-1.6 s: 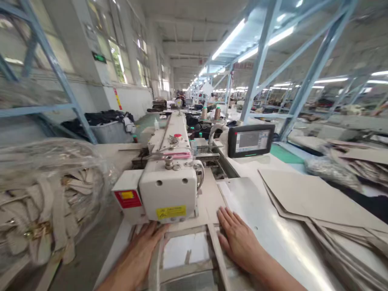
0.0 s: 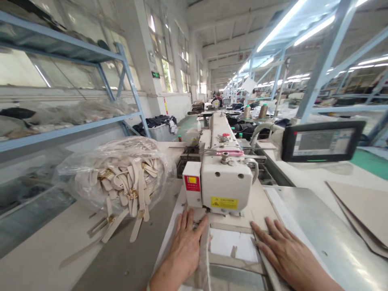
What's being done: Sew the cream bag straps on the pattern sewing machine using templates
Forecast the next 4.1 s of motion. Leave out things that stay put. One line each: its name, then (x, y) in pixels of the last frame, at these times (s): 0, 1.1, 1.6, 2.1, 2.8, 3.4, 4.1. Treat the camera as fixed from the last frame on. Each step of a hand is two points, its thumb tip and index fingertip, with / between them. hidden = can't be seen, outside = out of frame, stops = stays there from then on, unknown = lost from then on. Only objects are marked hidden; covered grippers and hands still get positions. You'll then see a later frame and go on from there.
left hand: (205, 237)/(206, 217) (197, 243)/(205, 221) (201, 247)/(204, 220) (201, 248)/(204, 224) (201, 253)/(205, 229) stops
right hand: (260, 244)/(252, 225) (267, 250)/(259, 236) unknown

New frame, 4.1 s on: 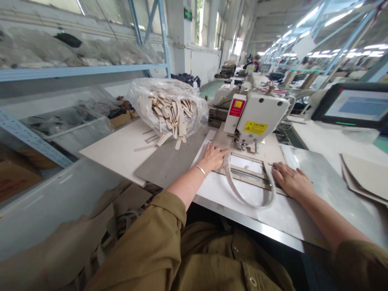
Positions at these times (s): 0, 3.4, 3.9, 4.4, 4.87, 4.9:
cream strap with gold buckle: hidden (259, 170) (250, 165) (251, 168) stops
left hand: (224, 162)/(227, 151) (260, 174)/(267, 168) (245, 163)/(257, 162) (243, 162)/(254, 161) stops
right hand: (274, 170)/(273, 166) (258, 162)/(250, 154) (248, 157)/(244, 152) (250, 156)/(244, 152) stops

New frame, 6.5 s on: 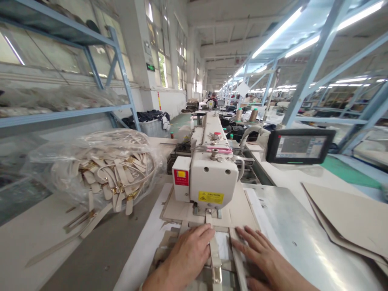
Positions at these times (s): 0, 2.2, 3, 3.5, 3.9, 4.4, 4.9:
cream bag panel with handle: (350, 215) (278, 224) (304, 240) (229, 202) (231, 206) stops
left hand: (202, 246)/(217, 238) (272, 268)/(272, 250) (263, 260)/(264, 258) (185, 222)/(195, 216) (199, 231)/(197, 211) (196, 223)/(195, 208) (195, 226)/(192, 210)
right hand: (253, 278)/(231, 240) outside/(275, 280) unknown

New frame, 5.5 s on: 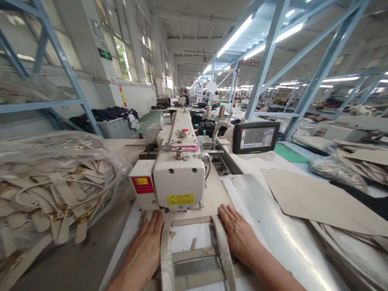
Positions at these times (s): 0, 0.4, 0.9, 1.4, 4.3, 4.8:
left hand: (169, 233)/(161, 215) (160, 246)/(152, 223) (160, 248)/(155, 222) (168, 244)/(169, 223) unknown
right hand: (225, 228)/(216, 208) (225, 228)/(211, 213) (225, 229)/(211, 216) (215, 231)/(207, 215) (198, 227)/(185, 217) (197, 227)/(185, 214)

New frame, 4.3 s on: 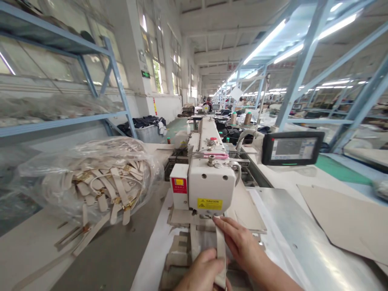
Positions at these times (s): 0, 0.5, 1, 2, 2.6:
cream strap with gold buckle: (221, 255) (220, 257) (217, 260) (213, 265) (220, 268)

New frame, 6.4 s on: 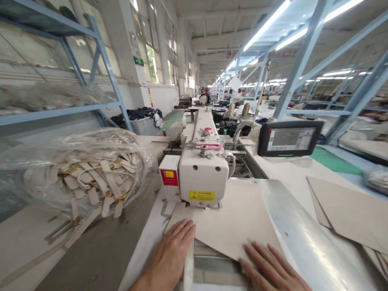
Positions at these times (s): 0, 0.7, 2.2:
cream bag panel with handle: (230, 222) (222, 203) (223, 203)
left hand: (182, 244)/(197, 229) (190, 228)/(200, 215) (186, 225)/(193, 214)

